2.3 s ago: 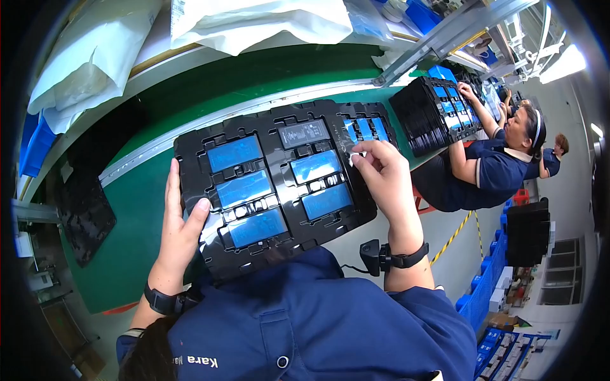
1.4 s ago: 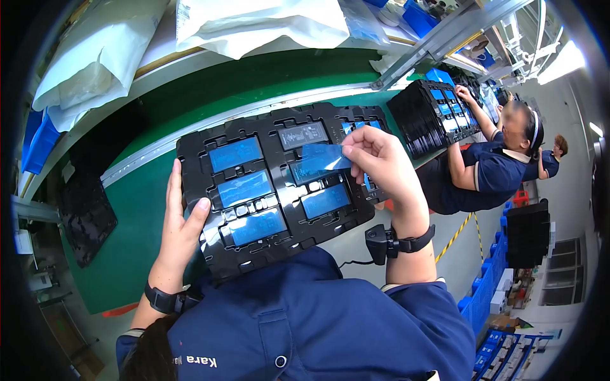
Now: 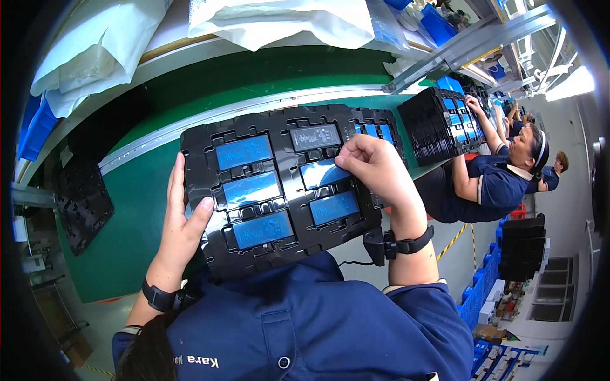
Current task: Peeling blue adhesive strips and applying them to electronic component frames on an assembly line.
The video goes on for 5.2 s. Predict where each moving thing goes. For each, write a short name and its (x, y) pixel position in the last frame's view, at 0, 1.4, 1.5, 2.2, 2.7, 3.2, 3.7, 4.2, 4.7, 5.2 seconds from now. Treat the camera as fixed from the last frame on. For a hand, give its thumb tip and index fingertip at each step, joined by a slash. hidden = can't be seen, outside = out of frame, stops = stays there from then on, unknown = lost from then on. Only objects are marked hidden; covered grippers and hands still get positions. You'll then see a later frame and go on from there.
right hand: (340, 160)/(344, 160) (339, 159)/(346, 158) (338, 161)/(345, 160) (336, 164)/(344, 164) (333, 167)/(341, 164) (364, 166)/(363, 153) (392, 96)/(389, 92) (389, 52)/(388, 52) (385, 44)/(386, 38) (385, 48)/(382, 40)

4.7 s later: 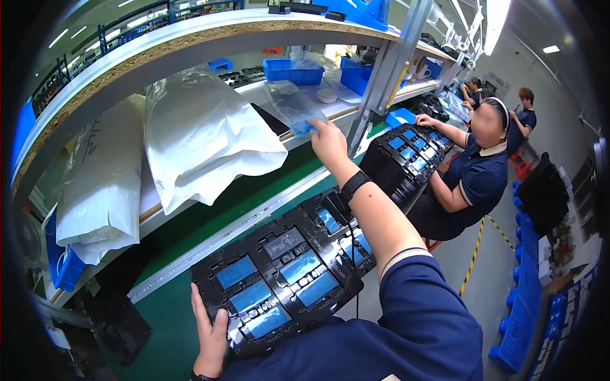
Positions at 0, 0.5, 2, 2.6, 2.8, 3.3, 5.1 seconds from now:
clear sheet of blue adhesive strips: (302, 126) (305, 125) (207, 294) (197, 351) (180, 357) outside outside
left hand: (222, 312)/(194, 285) (222, 311)/(194, 285) (226, 329)/(215, 294) (225, 336)/(234, 329) (201, 344)/(210, 343) (172, 368)/(177, 365) outside
right hand: (313, 131)/(312, 124) (315, 133)/(311, 127) (246, 341)/(232, 322) (241, 331)/(235, 324) (222, 322)/(209, 307) (222, 286)/(207, 255) (231, 287)/(217, 243)

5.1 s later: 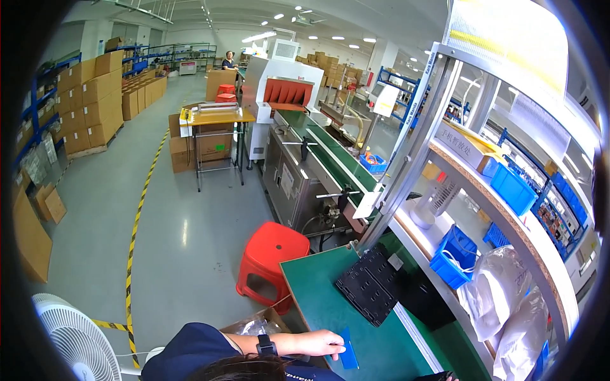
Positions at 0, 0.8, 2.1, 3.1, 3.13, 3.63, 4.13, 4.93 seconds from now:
clear sheet of blue adhesive strips: (347, 351) (353, 336) outside (416, 372) (418, 372) outside outside outside
left hand: (344, 351)/(337, 355) (350, 331)/(341, 336) outside outside outside outside outside (422, 370)/(420, 378)
right hand: outside/(451, 376) outside/(453, 374) outside outside outside outside outside outside

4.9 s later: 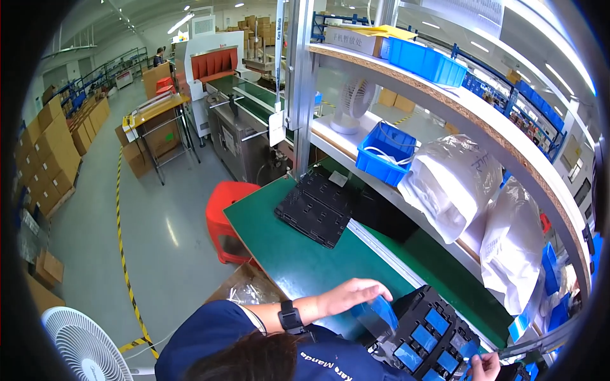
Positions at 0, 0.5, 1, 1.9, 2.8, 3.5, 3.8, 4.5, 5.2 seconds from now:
clear sheet of blue adhesive strips: (377, 316) (392, 301) (384, 269) (341, 250) (321, 258) stops
blue adhesive strip: (470, 351) (479, 347) (481, 350) (486, 355) (456, 342) stops
left hand: (377, 288)/(388, 299) (376, 291)/(385, 311) (376, 280)/(382, 266) (350, 293)/(342, 252) (312, 289)/(314, 259) stops
right hand: (477, 357)/(477, 359) (477, 356)/(477, 357) (452, 374)/(482, 365) (485, 363)/(484, 365) (461, 345)/(464, 349) (459, 348)/(461, 352) (459, 348)/(462, 352) (457, 347)/(463, 349) (460, 365)/(466, 361)

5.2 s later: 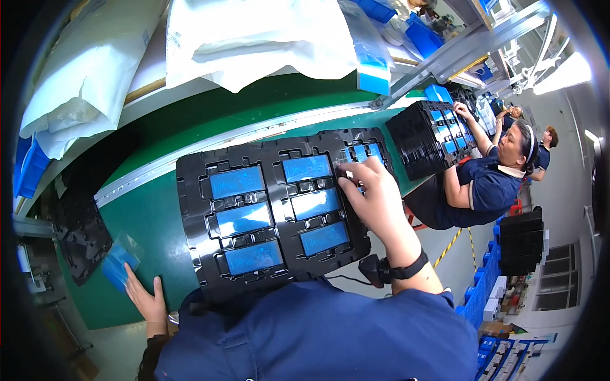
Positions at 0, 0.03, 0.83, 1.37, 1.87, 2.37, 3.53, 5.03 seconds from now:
black plastic tray of six components: (276, 211) (276, 211) (283, 213) (387, 171) (368, 176) (361, 174) hidden (368, 177)
blue adhesive strip: (315, 204) (315, 204) (308, 202) (348, 193) (366, 189) (370, 188) hidden hidden
clear sheet of blue adhesive strips: (120, 264) (120, 264) (120, 264) (120, 264) (120, 264) (120, 264) (124, 276) (190, 274)
left hand: (155, 279)/(125, 263) (154, 279)/(125, 264) (150, 274)/(124, 259) (149, 271)/(122, 257) (150, 271)/(123, 257) (149, 271)/(123, 256) (162, 265)/(137, 256) (189, 278)/(176, 258)
right hand: (344, 182)/(346, 169) (348, 183)/(353, 167) (363, 204)/(358, 182) (416, 206)/(415, 195) (378, 212)/(378, 208) (371, 205)/(366, 215) (411, 120)/(409, 115) (269, 308)/(231, 225)

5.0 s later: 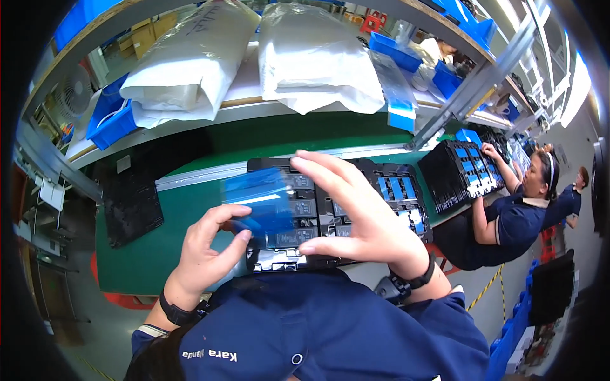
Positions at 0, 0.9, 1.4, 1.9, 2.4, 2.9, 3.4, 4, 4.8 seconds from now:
clear sheet of blue adhesive strips: (257, 208) (255, 223) (267, 224) (267, 223) (270, 223) (281, 221) (252, 218) (267, 222) (266, 220)
blue adhesive strip: hidden hidden hidden hidden hidden hidden (370, 163) (349, 202) (348, 205)
left hand: (243, 234)/(242, 211) (197, 219)/(235, 210) (221, 215)/(248, 214) (221, 216)/(247, 216) (227, 217)/(249, 213) (275, 229)/(266, 182) (212, 208)/(226, 210) (236, 210)/(250, 211) (238, 209)/(252, 209)
right hand: (307, 249)/(300, 168) (361, 222)/(366, 224) (358, 229)/(364, 231) (358, 231)/(364, 233) (358, 230)/(367, 220) (302, 234)/(301, 221) (371, 175)/(380, 168) (354, 197)/(360, 194) (352, 202)/(358, 198)

